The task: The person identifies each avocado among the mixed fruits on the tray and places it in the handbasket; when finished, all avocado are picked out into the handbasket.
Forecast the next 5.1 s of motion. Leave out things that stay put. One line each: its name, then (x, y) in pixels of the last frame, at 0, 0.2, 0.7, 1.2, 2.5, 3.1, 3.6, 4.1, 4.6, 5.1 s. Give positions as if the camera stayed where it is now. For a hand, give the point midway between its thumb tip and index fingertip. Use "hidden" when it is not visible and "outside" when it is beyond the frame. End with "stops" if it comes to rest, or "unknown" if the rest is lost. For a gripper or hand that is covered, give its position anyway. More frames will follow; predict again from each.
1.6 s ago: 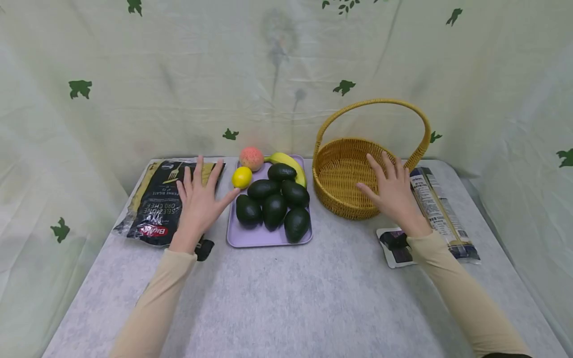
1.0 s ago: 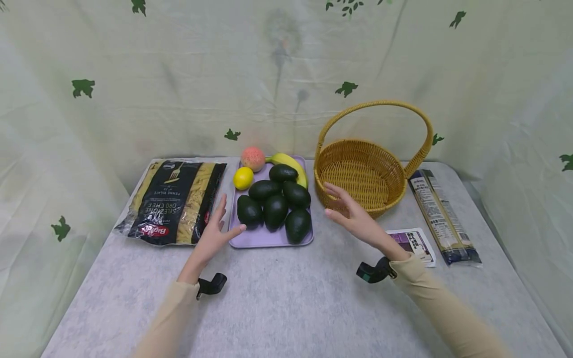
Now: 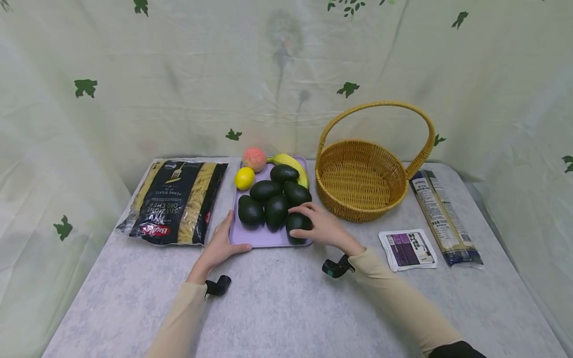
dark green avocado: (298, 228) (297, 229) (305, 218) (327, 189) (343, 165) (337, 168) stops
right hand: (281, 222) (280, 224) (293, 214) (321, 183) (333, 158) (333, 155) (342, 157) (326, 174) (290, 198) (265, 206)

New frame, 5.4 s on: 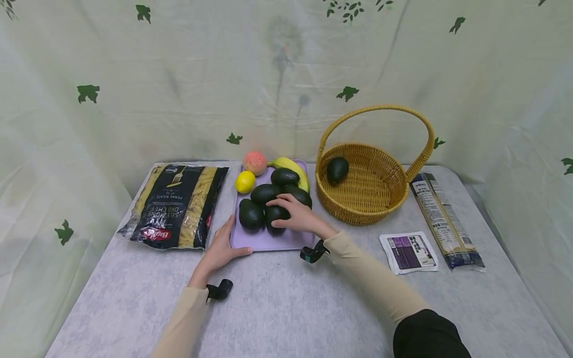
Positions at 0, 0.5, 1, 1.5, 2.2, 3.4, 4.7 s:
dark green avocado: (277, 219) (284, 214) (307, 193) (352, 169) (360, 163) (361, 172) (362, 170)
right hand: (261, 214) (270, 209) (300, 185) (346, 161) (352, 156) (352, 164) (289, 196)

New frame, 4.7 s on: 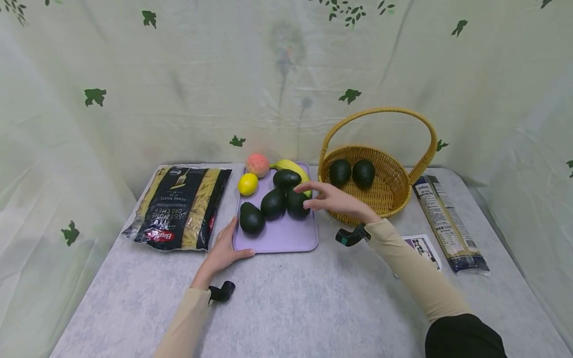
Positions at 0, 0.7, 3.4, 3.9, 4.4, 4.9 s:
dark green avocado: (252, 219) (252, 220) (349, 184) (343, 191) (341, 194) (340, 195)
right hand: (291, 198) (242, 212) (340, 180) (330, 187) (332, 190) (336, 180)

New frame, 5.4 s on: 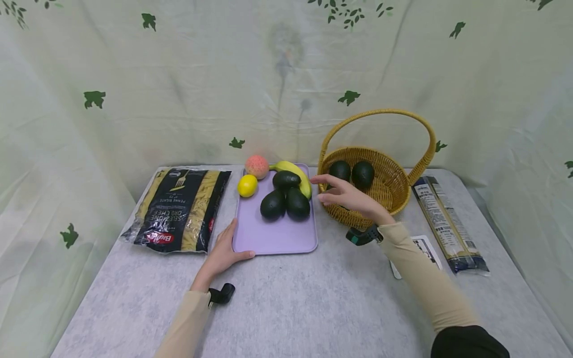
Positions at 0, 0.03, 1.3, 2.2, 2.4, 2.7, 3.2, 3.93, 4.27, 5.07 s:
dark green avocado: (298, 204) (298, 204) (297, 205) (315, 192) (334, 187) (361, 186) (377, 193) (365, 204) stops
right hand: (306, 188) (303, 189) (283, 205) (307, 189) (327, 184) (356, 182) (368, 187) (354, 199) (357, 195) (327, 183)

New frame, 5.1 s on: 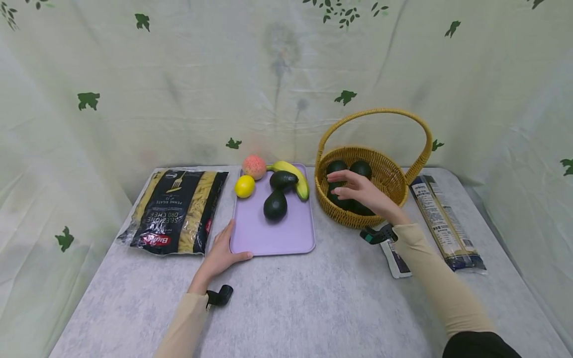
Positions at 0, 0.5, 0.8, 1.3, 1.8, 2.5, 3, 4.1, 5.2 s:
dark green avocado: (275, 207) (275, 207) (275, 207) (274, 208) (275, 207) (313, 191) (363, 184) (384, 192) (381, 201)
right hand: (324, 184) (285, 199) (270, 202) (258, 206) (259, 206) (304, 190) (354, 182) (370, 192) (359, 180)

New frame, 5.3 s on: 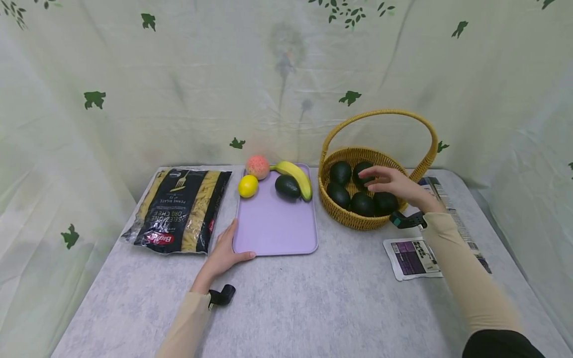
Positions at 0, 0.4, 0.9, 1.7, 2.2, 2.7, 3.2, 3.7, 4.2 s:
dark green avocado: (288, 187) (288, 187) (288, 187) (286, 187) (283, 183) (317, 181) (377, 169) (386, 170) (384, 174)
right hand: (355, 181) (315, 182) (283, 180) (270, 186) (268, 178) (309, 173) (368, 161) (373, 162) (372, 168)

